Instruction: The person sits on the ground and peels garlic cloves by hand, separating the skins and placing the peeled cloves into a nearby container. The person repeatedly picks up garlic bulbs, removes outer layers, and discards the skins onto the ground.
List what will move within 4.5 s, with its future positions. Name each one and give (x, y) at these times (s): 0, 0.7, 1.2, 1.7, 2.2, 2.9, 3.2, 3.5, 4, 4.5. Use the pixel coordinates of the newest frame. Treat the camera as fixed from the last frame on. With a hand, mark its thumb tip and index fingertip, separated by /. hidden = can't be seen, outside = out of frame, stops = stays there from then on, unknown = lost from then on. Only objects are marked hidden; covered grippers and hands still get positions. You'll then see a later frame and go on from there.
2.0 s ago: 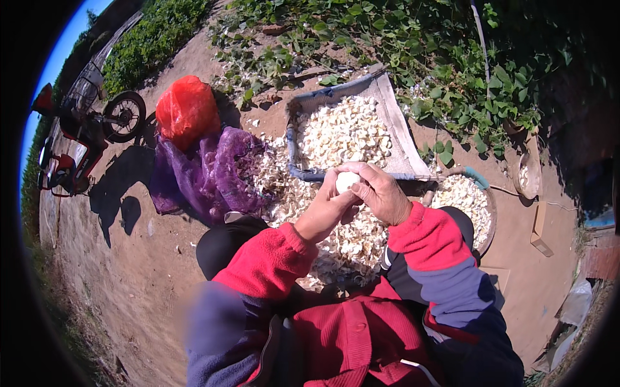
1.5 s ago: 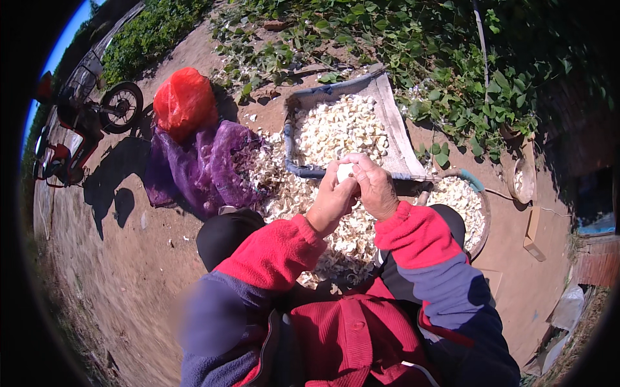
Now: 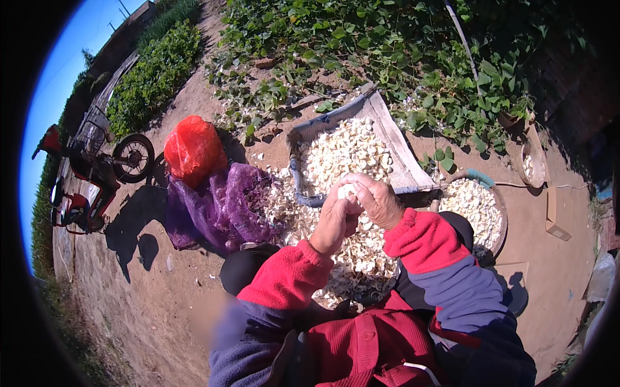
left hand: (353, 196)/(357, 183) (356, 202)/(356, 180) (339, 183)/(348, 175) (346, 185)/(346, 178) (348, 190)/(346, 186) (345, 191)/(351, 186) (342, 187)/(339, 180) (347, 189)/(347, 186) (350, 194)/(349, 197) (340, 201)/(348, 200)
right hand: (358, 185)/(345, 180) (356, 193)/(350, 177) (348, 187)/(340, 178) (350, 181)/(339, 182) (351, 189)/(342, 187) (352, 187)/(348, 183) (353, 192)/(347, 180) (354, 188)/(354, 180) (355, 189)/(357, 190) (361, 182)/(357, 190)

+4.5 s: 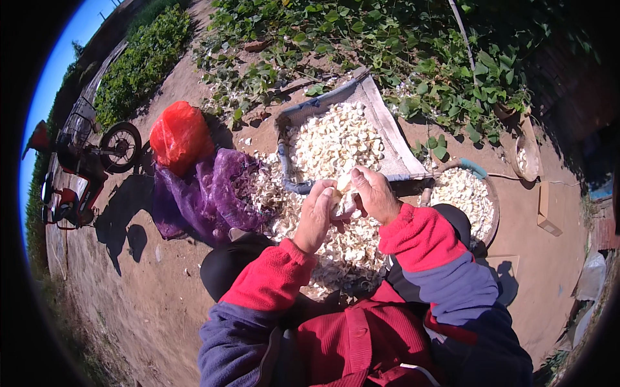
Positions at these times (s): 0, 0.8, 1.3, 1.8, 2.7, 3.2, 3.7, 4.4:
white garlic bulb: (342, 192) (331, 196) (323, 196) (320, 192) (322, 203) (318, 195) (323, 189) (325, 192)
left hand: (329, 190)/(338, 188) (344, 203)/(338, 186) (331, 199)/(331, 184) (328, 198)/(324, 171) (307, 187)/(317, 184) (300, 181)/(318, 180) (313, 185)/(326, 177) (340, 204)/(323, 179)
right hand: (352, 170)/(348, 178) (344, 188)/(338, 179) (346, 157)/(344, 164) (333, 180)/(331, 177) (329, 199)/(328, 195) (335, 195)/(327, 187) (333, 190)/(324, 178) (329, 193)/(331, 180)

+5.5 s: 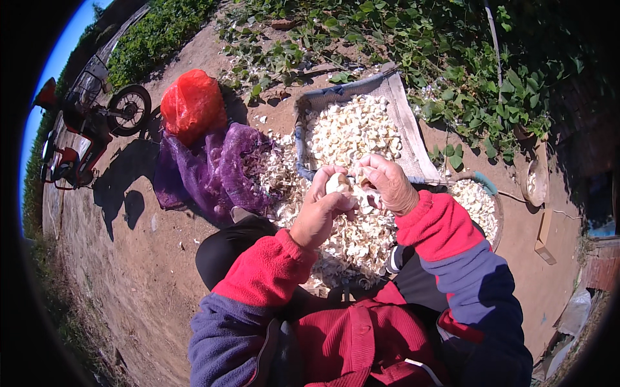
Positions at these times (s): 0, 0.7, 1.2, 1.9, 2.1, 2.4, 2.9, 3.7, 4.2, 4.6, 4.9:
white garlic bulb: (339, 185) (330, 184) (319, 171) (346, 204) (347, 209) (339, 188) (335, 187) (340, 195) (347, 198) (355, 201) (361, 199)
left hand: (347, 192)/(345, 172) (332, 186)/(333, 173) (307, 165)/(313, 154) (342, 187)/(351, 193) (343, 186)/(351, 195) (318, 170)/(338, 176) (320, 170)/(344, 183) (333, 180)/(336, 184) (332, 175)/(343, 178) (339, 181)/(354, 181) (346, 186)/(361, 180)
right hand: (363, 166)/(354, 170) (382, 93)/(378, 95) (361, 133)/(363, 139) (353, 206)/(353, 205) (355, 214)/(355, 208) (356, 221)/(357, 219) (354, 225)/(356, 219) (343, 197)/(345, 193) (383, 171)/(374, 185) (509, 194)/(511, 187) (477, 192)/(477, 179)

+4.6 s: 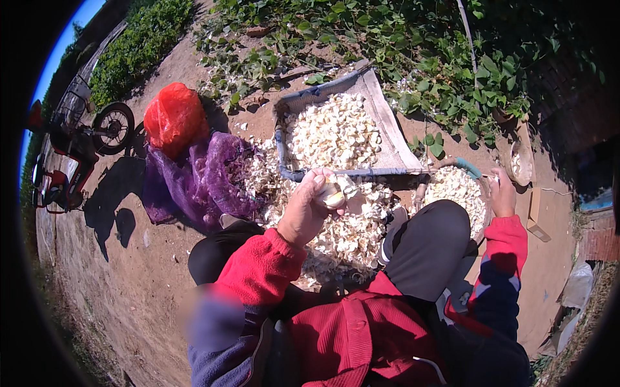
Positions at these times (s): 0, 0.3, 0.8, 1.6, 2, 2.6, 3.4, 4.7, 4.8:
white garlic bulb: (334, 193) (340, 190) (335, 191) (326, 184) (326, 184) (330, 184) (330, 184) (347, 204) (346, 204)
left hand: (317, 175)/(332, 174) (323, 178)/(338, 173) (323, 179)/(331, 180) (308, 172)/(321, 176) (314, 173)/(327, 171) (323, 181)/(330, 175) (317, 180)/(324, 169) (355, 215)/(346, 175) (354, 215)/(347, 175)
right hand: (490, 174)/(492, 167) (456, 174)/(454, 161) (341, 178)/(346, 176) (349, 168)/(347, 171) (328, 191)/(332, 176) (331, 174)/(329, 180) (458, 174)/(455, 173) (342, 195)/(347, 183) (343, 194)/(348, 182)

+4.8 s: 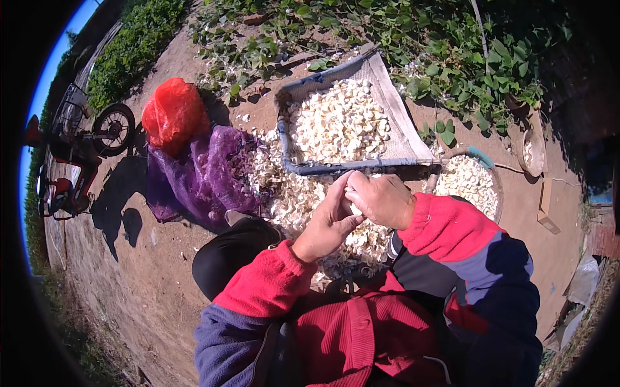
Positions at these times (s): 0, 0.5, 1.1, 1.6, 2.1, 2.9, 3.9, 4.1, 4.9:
white garlic bulb: (354, 206) (349, 189) (341, 204) (313, 200) (319, 198) (334, 197) (343, 208) (340, 206) (339, 197)
left hand: (362, 218)/(354, 174) (351, 214)/(346, 163) (337, 227)/(337, 185) (310, 214)/(310, 191) (315, 209)/(313, 185) (335, 211)/(332, 173) (341, 210)/(348, 188) (346, 212)/(345, 185) (337, 205)/(341, 179)
right hand: (350, 195)/(356, 182) (374, 123)/(370, 106) (374, 126)/(371, 120) (354, 120)/(352, 115) (419, 132)/(422, 132) (346, 211)/(339, 194) (342, 205)/(346, 195) (345, 206)/(348, 200) (353, 172)/(353, 183)

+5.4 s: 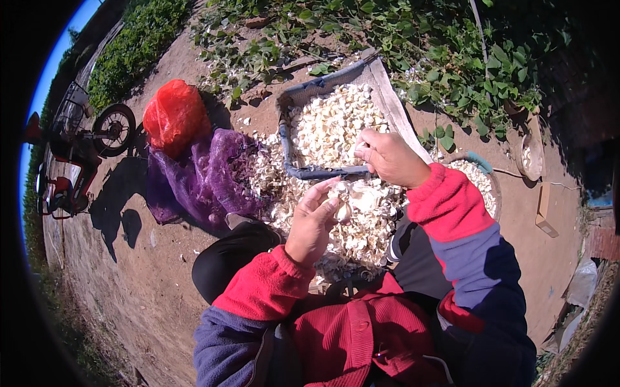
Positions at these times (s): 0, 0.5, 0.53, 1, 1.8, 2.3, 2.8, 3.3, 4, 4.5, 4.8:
white garlic bulb: (342, 203) (334, 204) (334, 204) (330, 198) (335, 194) (332, 197) (337, 204) (337, 202) (342, 205) (329, 199) (328, 196)
left hand: (337, 197)/(338, 179) (335, 202)/(336, 181) (336, 202)/(337, 182) (326, 202)/(329, 181) (328, 197)/(339, 186) (330, 199)/(339, 185) (332, 202)/(345, 194) (330, 192)/(344, 203) (338, 202)/(348, 203) (321, 191)/(331, 187) (324, 195)/(333, 192)
right hand: (358, 149)/(366, 149) (345, 205)/(336, 197) (345, 206)/(338, 199) (364, 190)/(360, 183) (417, 206)/(410, 187) (350, 219)/(342, 196) (354, 218)/(344, 199) (349, 215)/(341, 197) (351, 196)/(349, 187) (337, 220)/(340, 199) (343, 208)/(341, 197)

